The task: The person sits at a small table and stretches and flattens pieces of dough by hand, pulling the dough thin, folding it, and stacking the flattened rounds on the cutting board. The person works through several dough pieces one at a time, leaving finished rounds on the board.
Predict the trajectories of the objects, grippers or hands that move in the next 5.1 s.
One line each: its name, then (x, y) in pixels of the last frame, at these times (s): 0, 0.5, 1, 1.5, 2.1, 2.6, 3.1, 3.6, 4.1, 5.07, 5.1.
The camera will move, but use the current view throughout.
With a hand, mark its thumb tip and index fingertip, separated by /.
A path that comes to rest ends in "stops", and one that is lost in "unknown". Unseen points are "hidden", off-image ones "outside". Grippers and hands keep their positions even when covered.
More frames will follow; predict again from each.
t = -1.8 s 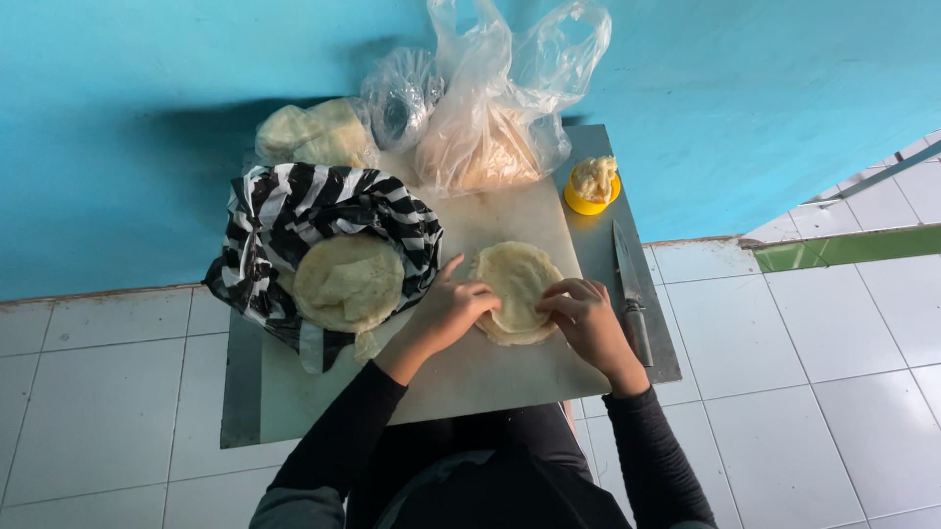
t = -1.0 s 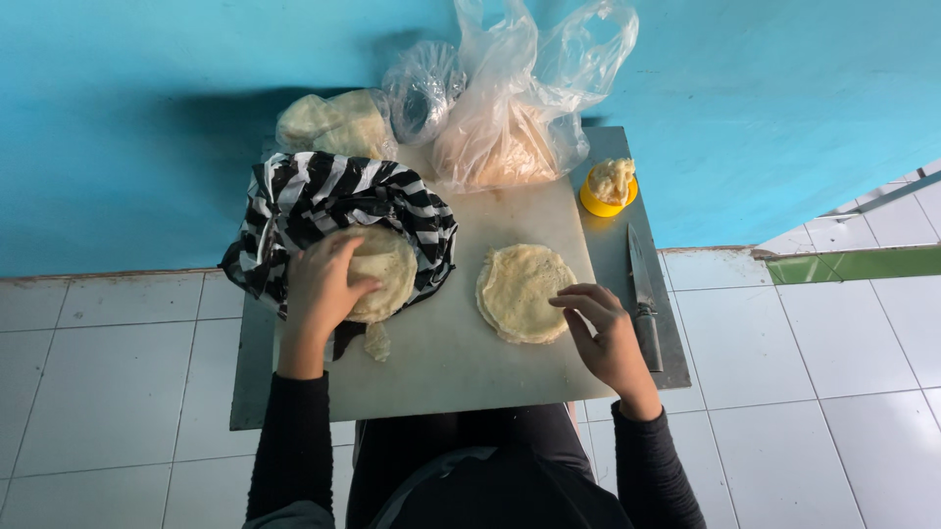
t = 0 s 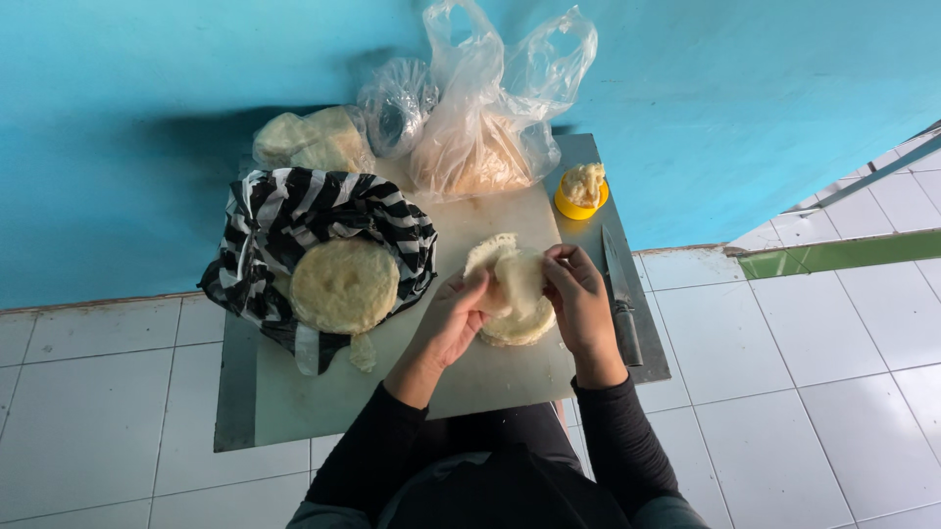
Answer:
thin round dough sheet: (507, 276) (511, 269) (509, 293) (509, 296) (498, 289) stops
layered round dough sheet: (344, 285) (344, 285) (344, 285) (344, 285) (344, 285) (344, 285) (344, 285) (343, 281) (340, 283) (357, 139) (370, 144)
left hand: (480, 271)/(502, 260) (498, 248)/(499, 237) (489, 258)/(482, 257) (480, 265)/(472, 261) (438, 302)/(430, 277) (363, 294)/(355, 290) (360, 340)/(319, 306) (385, 333)/(324, 296) (380, 330)/(312, 292) (378, 323)/(362, 273) (382, 317)/(365, 267)
right hand: (548, 256)/(543, 250) (542, 248)/(534, 249) (529, 262)/(535, 263) (521, 272)/(534, 266) (522, 331)/(521, 330) (431, 308)/(418, 290) (375, 325)/(370, 317) (386, 326)/(377, 318) (376, 294)/(371, 283) (374, 110)/(355, 95) (387, 106)/(366, 92)

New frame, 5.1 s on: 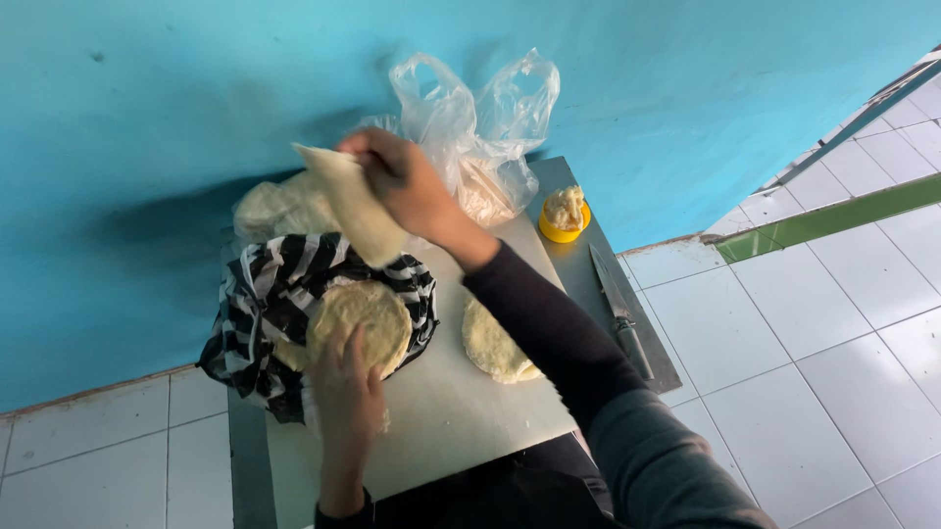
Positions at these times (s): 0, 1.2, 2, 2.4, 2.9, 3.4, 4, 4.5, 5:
layered round dough sheet: (353, 206) (493, 315) (494, 319) (495, 317) (500, 315) (495, 333) (500, 318) (505, 347) (506, 344)
left hand: (384, 367)/(360, 319) (434, 329)/(506, 298) (438, 329)/(506, 308) (443, 326)/(513, 303) (515, 351)/(519, 311) (479, 325)/(484, 325) (508, 343)/(504, 335) (490, 337)/(494, 331) (503, 350)/(496, 340)
right hand: (362, 162)/(339, 152) (520, 341)/(511, 336) (509, 361)/(510, 345) (508, 363)/(512, 342) (525, 337)/(519, 337) (516, 345)/(510, 345) (513, 336)/(509, 328) (512, 344)/(509, 340) (513, 352)/(509, 346)

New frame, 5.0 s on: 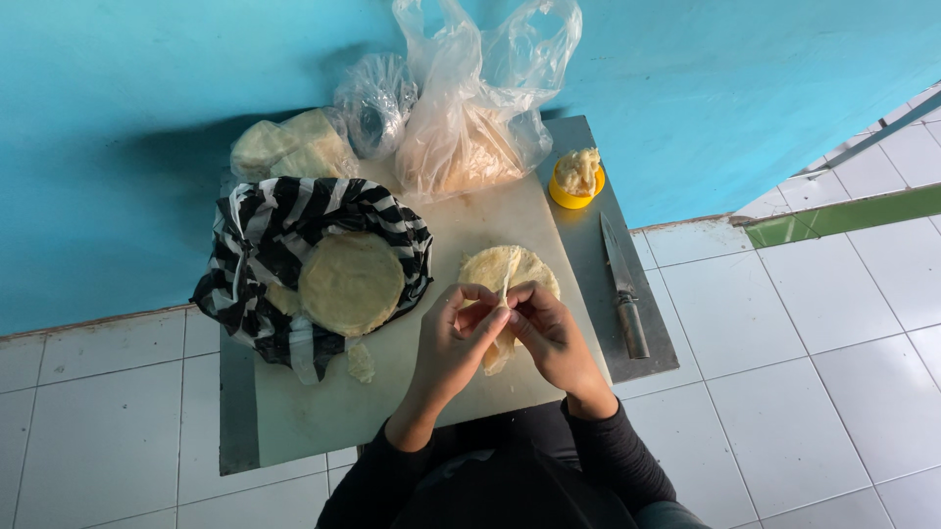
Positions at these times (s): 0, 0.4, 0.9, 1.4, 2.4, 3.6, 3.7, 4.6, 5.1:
layered round dough sheet: (501, 309) (507, 307) (506, 304) (496, 306) (561, 278) (434, 374) stops
thin round dough sheet: hidden hidden hidden hidden (481, 286) (477, 282) (479, 283) (507, 295) (506, 295)
left hand: (498, 314)/(492, 304) (503, 318)/(498, 307) (500, 322)/(494, 312) (482, 300)/(487, 301) (450, 266)/(462, 255) (475, 244)/(481, 232) (480, 245)/(489, 236) (472, 267)/(467, 262) (471, 266)/(463, 259)
right hand: (509, 317)/(505, 311) (518, 306)/(512, 310) (513, 313)/(509, 314) (507, 316)/(505, 318) (602, 275)/(594, 259) (458, 321)/(467, 299) (481, 317)/(497, 267) (527, 257)/(531, 253) (525, 257)/(536, 250)

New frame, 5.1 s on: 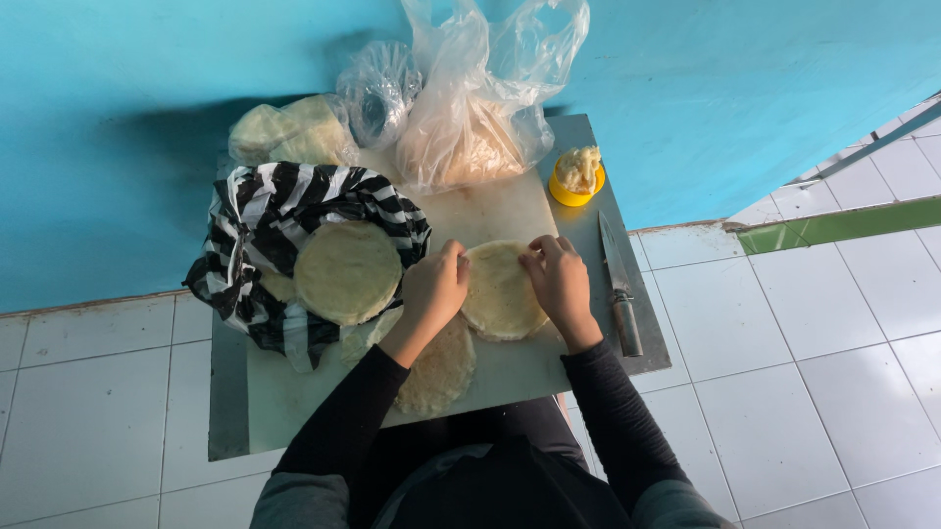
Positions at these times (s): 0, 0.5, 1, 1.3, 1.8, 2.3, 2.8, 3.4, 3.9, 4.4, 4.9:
layered round dough sheet: (435, 367) (423, 356) (398, 331) (413, 322) (431, 327) (441, 337) (457, 339) (366, 345) (354, 341) (359, 341) (380, 345)
thin round dough sheet: hidden hidden hidden hidden hidden hidden hidden (572, 260) (501, 284) stops
left hand: (468, 261)/(460, 253) (395, 329)/(385, 323) (428, 367)/(407, 345) (434, 331)/(437, 325) (446, 337)/(452, 332) (421, 337)/(428, 317) (428, 338)/(453, 324) (332, 352)/(355, 324) (322, 348)/(339, 323) (326, 348)/(343, 325) (348, 350)/(368, 326)
right hand: (522, 254)/(533, 246) (467, 383)/(461, 375) (434, 351)/(434, 341) (457, 333)/(452, 333) (472, 337)/(467, 338) (469, 315)/(456, 308) (478, 280)/(476, 279) (586, 212)/(563, 206) (512, 245)/(518, 243) (512, 256)/(530, 239) (521, 323)/(516, 316)

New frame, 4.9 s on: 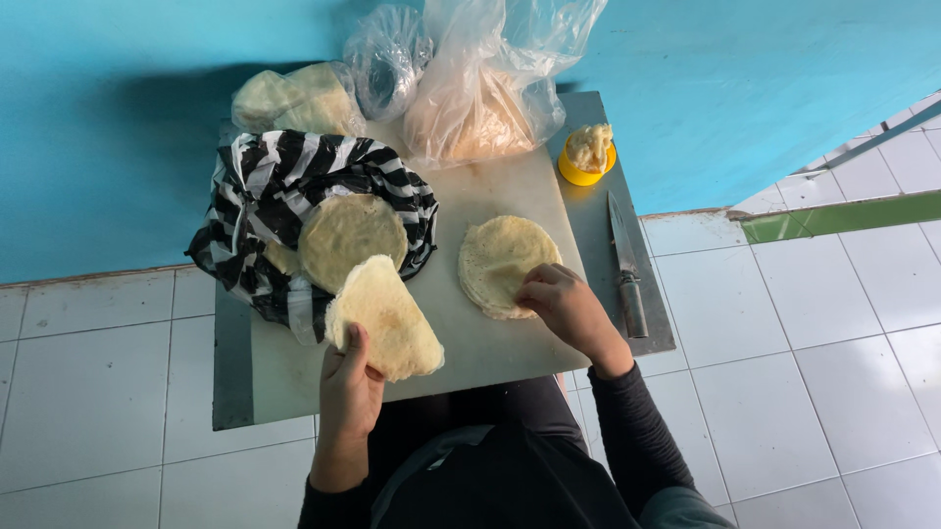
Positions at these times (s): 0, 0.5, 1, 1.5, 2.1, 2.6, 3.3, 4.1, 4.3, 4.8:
layered round dough sheet: (384, 320) (388, 322) (392, 321) (462, 289) (468, 296) (476, 331) (482, 317) (462, 315) (453, 298) (451, 294)
left hand: (350, 326)/(371, 303) (357, 327)/(377, 305) (362, 326)/(381, 305) (405, 313)/(446, 289) (469, 326)/(465, 316) (463, 317)/(465, 295) (479, 319)/(462, 291) (473, 319)/(451, 290) (459, 298)/(460, 291) (460, 297)/(452, 283)
right hand: (524, 304)/(520, 297) (519, 308)/(516, 301) (522, 308)/(520, 303) (449, 337)/(463, 303) (484, 326)/(481, 318) (504, 312)/(482, 298) (488, 309)/(491, 281) (480, 303)/(493, 277) (473, 311)/(483, 284) (489, 298)/(485, 280)

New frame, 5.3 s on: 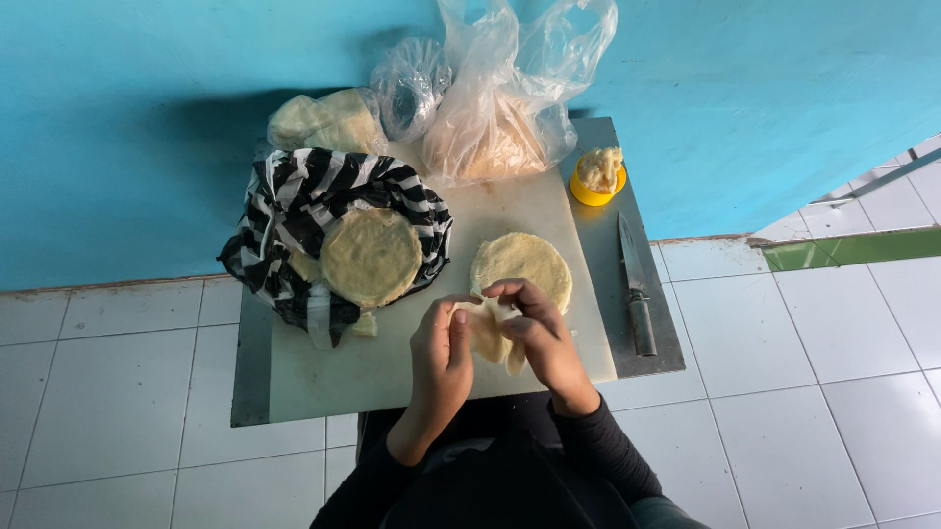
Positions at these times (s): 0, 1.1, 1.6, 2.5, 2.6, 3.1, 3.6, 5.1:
layered round dough sheet: (479, 329) (467, 321) (451, 342) hidden hidden hidden hidden (471, 310)
thin round dough sheet: (509, 332) (533, 265) (529, 290) (518, 280) (518, 280) (516, 280) (516, 280) (525, 273)
left hand: (462, 309)/(474, 301) (505, 265)/(519, 248) (494, 268)/(487, 268) (502, 330)/(506, 311) (503, 322)/(506, 312) (504, 330)/(501, 316) (508, 322)/(500, 313) (468, 316)/(467, 297)
right hand: (506, 320)/(490, 295) (564, 271)/(561, 250) (550, 248)/(550, 249) (546, 333)/(540, 317) (545, 327)/(542, 316) (544, 333)/(543, 318) (541, 328)/(541, 322) (487, 316)/(487, 308)

